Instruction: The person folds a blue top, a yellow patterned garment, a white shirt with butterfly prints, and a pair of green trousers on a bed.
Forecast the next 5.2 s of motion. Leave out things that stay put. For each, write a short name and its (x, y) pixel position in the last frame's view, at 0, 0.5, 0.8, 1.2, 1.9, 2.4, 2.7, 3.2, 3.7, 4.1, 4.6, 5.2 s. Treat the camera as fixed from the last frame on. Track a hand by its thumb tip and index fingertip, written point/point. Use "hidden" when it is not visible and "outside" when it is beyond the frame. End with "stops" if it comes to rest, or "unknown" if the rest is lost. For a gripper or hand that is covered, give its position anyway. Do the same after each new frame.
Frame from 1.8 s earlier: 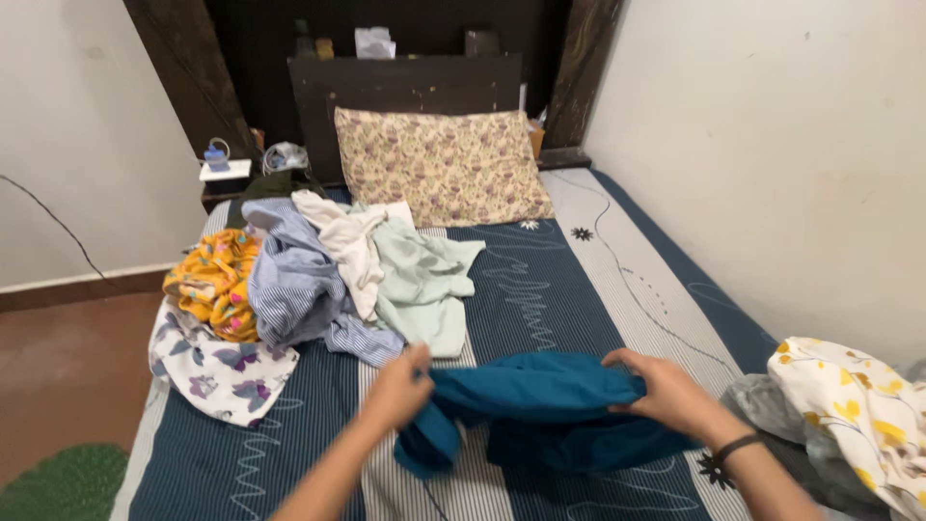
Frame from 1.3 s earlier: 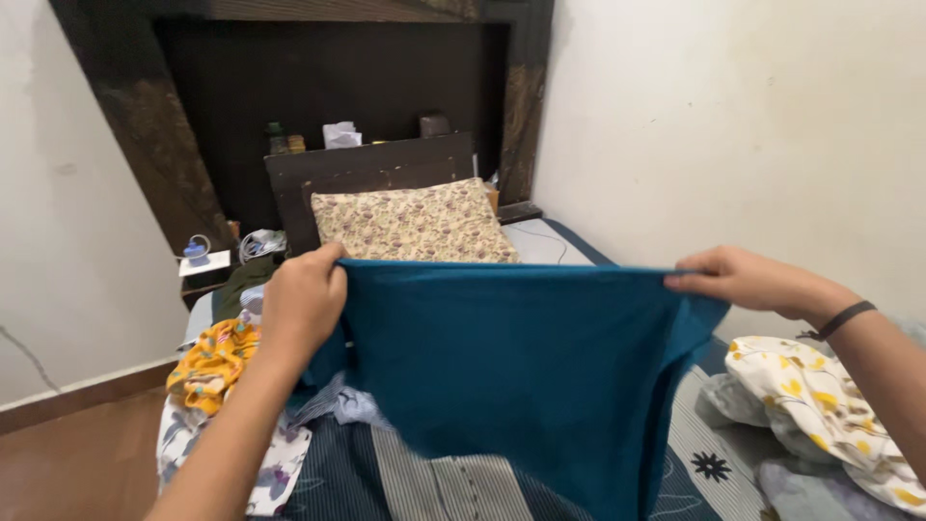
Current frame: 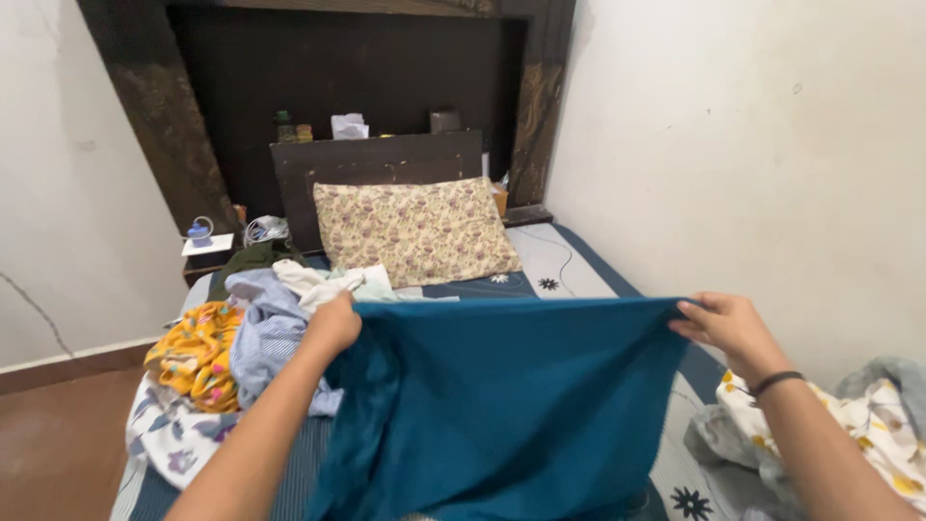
teal blue top: (506, 405) (495, 290) (481, 424) (485, 439) (485, 415) (486, 412) (489, 429) (485, 425) (490, 437) (491, 449) (494, 443) (495, 434)
left hand: (352, 307)/(354, 293) (323, 265)/(336, 255) outside/(364, 508) (375, 429)/(364, 427) (379, 327)/(374, 320) (370, 331)/(363, 327) (372, 364)/(372, 354) (345, 357)/(348, 354) (362, 365)/(361, 352) (367, 388)/(355, 386) (356, 379)/(346, 377) (382, 421)/(377, 407)
right hand: (686, 303)/(679, 304) (733, 276)/(723, 274) (677, 496)/(681, 497) (625, 462)/(627, 458) (595, 363)/(591, 347) (620, 355)/(619, 351) (623, 362)/(621, 356) (627, 378)/(628, 374) (622, 401)/(617, 384) (622, 407)/(624, 399) (627, 384)/(628, 384) (612, 449)/(612, 442)

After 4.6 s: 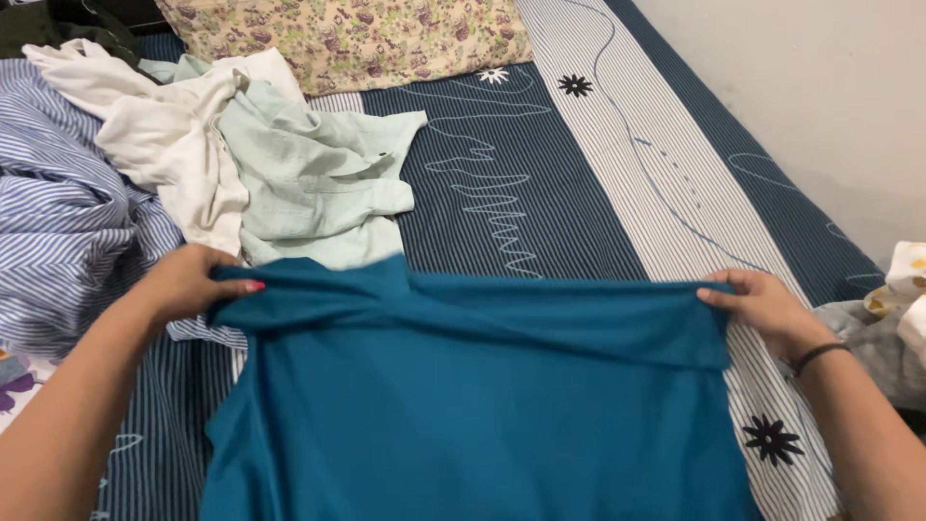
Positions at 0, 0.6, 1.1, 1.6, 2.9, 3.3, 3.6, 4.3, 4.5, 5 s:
teal blue top: (485, 394) (487, 410) (475, 409) (480, 355) (474, 346) (480, 361) (455, 372) (435, 370) (396, 390) (427, 372)
left hand: (256, 292)/(242, 285) (282, 399)/(272, 374) (253, 480)/(251, 486) (224, 383)/(212, 364) (225, 421)/(212, 432) (230, 385)/(218, 379) (257, 407)/(236, 374) (234, 374)/(214, 363) (225, 375)/(192, 363) (258, 402)/(242, 388)
right hand: (702, 295)/(700, 292) (675, 417)/(675, 401) outside/(691, 517) (717, 378)/(705, 363) (722, 400)/(739, 387) (438, 423)/(443, 403) (279, 475)/(306, 407) (359, 304)/(371, 296) (332, 284)/(335, 265) (404, 318)/(364, 300)

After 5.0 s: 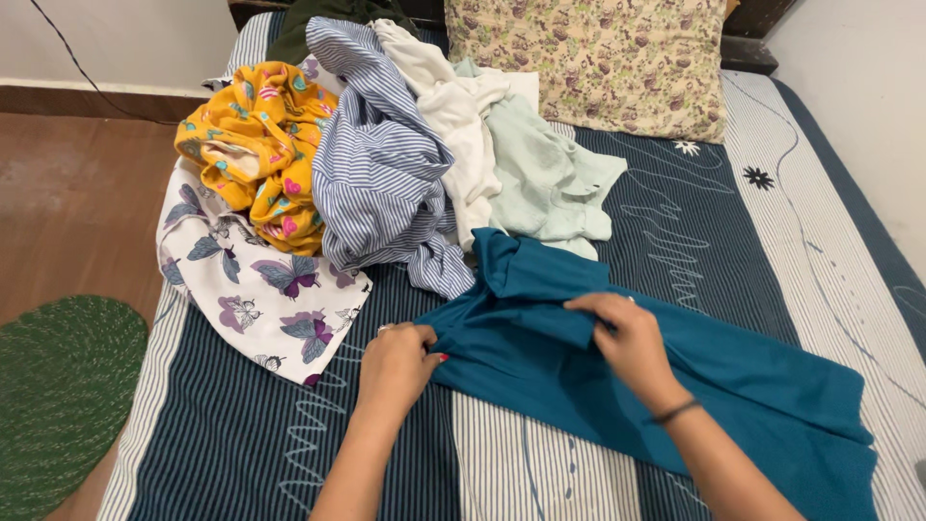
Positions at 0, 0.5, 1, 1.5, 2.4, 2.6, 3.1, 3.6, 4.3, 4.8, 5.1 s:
teal blue top: (622, 379) (656, 366) (624, 369) (620, 360) (665, 377) (616, 379) (626, 376) (625, 376) (643, 381) (638, 369) (629, 376)
left hand: (440, 359)/(429, 343) (433, 353)/(431, 325) (470, 249)/(491, 225) (453, 231)/(472, 217) (494, 313)/(503, 291) (495, 283)/(487, 275) (461, 238)/(447, 225) (533, 335)/(539, 291) (439, 353)/(458, 337) (529, 380)/(546, 339) (574, 387)/(585, 337)
right hand: (599, 328)/(573, 302) (596, 364)/(575, 341) (562, 269)/(579, 267) (604, 265)/(616, 261) (594, 328)/(586, 324) (600, 329)/(600, 323) (705, 334)/(702, 311) (653, 361)/(672, 332) (585, 380)/(574, 362) (600, 402)/(596, 378) (693, 398)/(696, 385)

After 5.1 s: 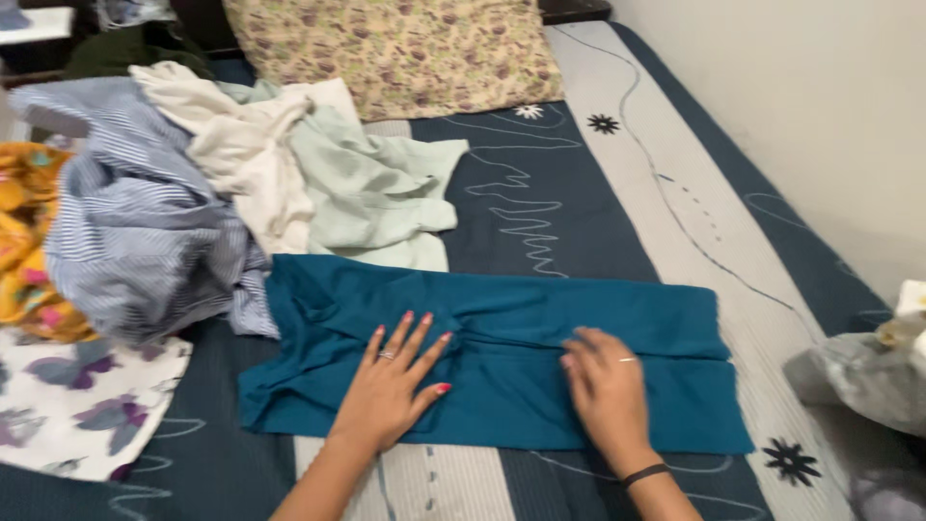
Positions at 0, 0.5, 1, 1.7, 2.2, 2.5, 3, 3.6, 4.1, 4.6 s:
teal blue top: (499, 357) (491, 363) (434, 359) (426, 358) (432, 362) (428, 360) (428, 359) (421, 361) (425, 360) (431, 361)
left hand: (446, 385)/(447, 331) (503, 375)/(495, 320) (503, 380)/(494, 326) (495, 364)/(491, 334) (503, 358)/(503, 325) (512, 372)/(485, 319) (466, 404)/(458, 350) (472, 282)/(460, 284) (496, 297)/(485, 281) (522, 318)/(505, 279)
right hand: (572, 361)/(574, 347) (693, 342)/(724, 353) (563, 316)/(581, 300) (607, 358)/(622, 347) (607, 360)/(623, 344) (599, 363)/(616, 350) (591, 367)/(604, 371) (592, 359)/(606, 356) stops

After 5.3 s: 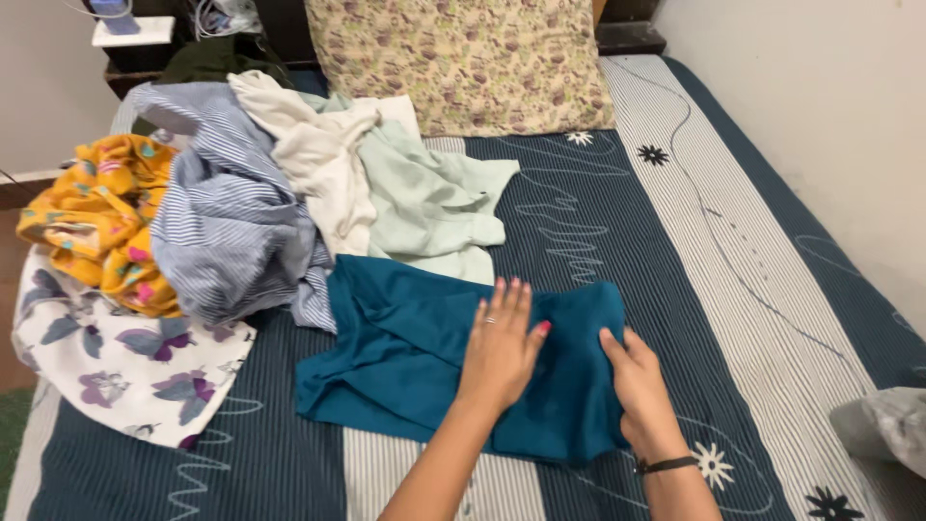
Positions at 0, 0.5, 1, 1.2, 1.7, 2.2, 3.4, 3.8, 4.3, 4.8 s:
teal blue top: (460, 359) (433, 342) (425, 349) (429, 349) (411, 371) (554, 408) (770, 327) (774, 304) stops
left hand: (544, 326)/(523, 287) (313, 342)/(306, 318) (351, 346)/(339, 323) (371, 353)/(366, 333) (356, 381)/(413, 346) (512, 388)/(559, 360) (673, 339)/(677, 312) (566, 345)/(564, 310) (206, 363)/(182, 335) (211, 355)/(190, 333)
right hand: (602, 335)/(590, 328) (357, 322)/(393, 298) (476, 326)/(519, 329) (467, 336)/(508, 346) (448, 467)/(402, 404) (667, 407)/(608, 422) (814, 380)/(860, 355) (769, 385)/(765, 350) (413, 321)/(412, 290) (358, 205)/(375, 196)

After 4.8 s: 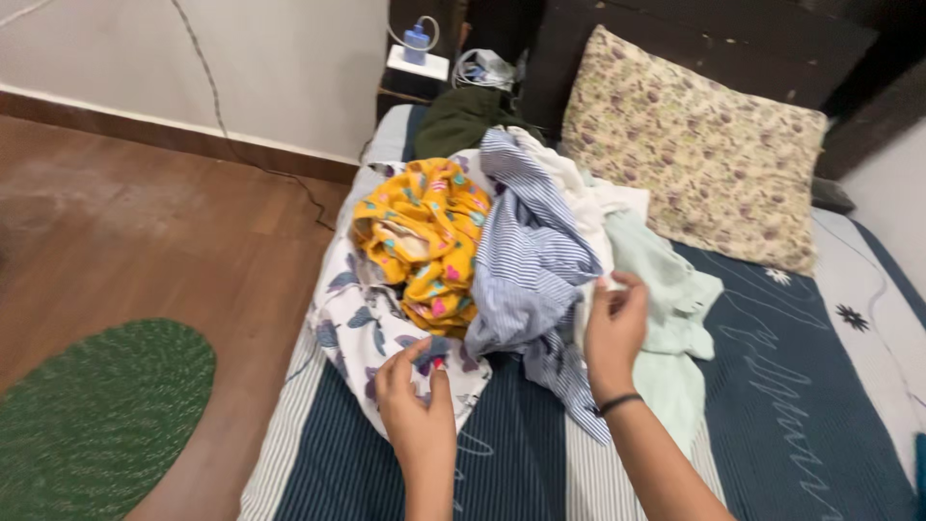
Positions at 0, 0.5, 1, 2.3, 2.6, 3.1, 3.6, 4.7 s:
yellow patterned garment: (422, 239) (427, 241) (535, 83) outside outside outside outside outside
left hand: (440, 372)/(426, 344) (390, 372)/(377, 350) (392, 384)/(383, 362) outside outside outside (724, 519)/(707, 447) (792, 91)/(829, 28)
right hand: (602, 280)/(614, 276) (449, 262)/(441, 246) outside outside outside outside outside outside

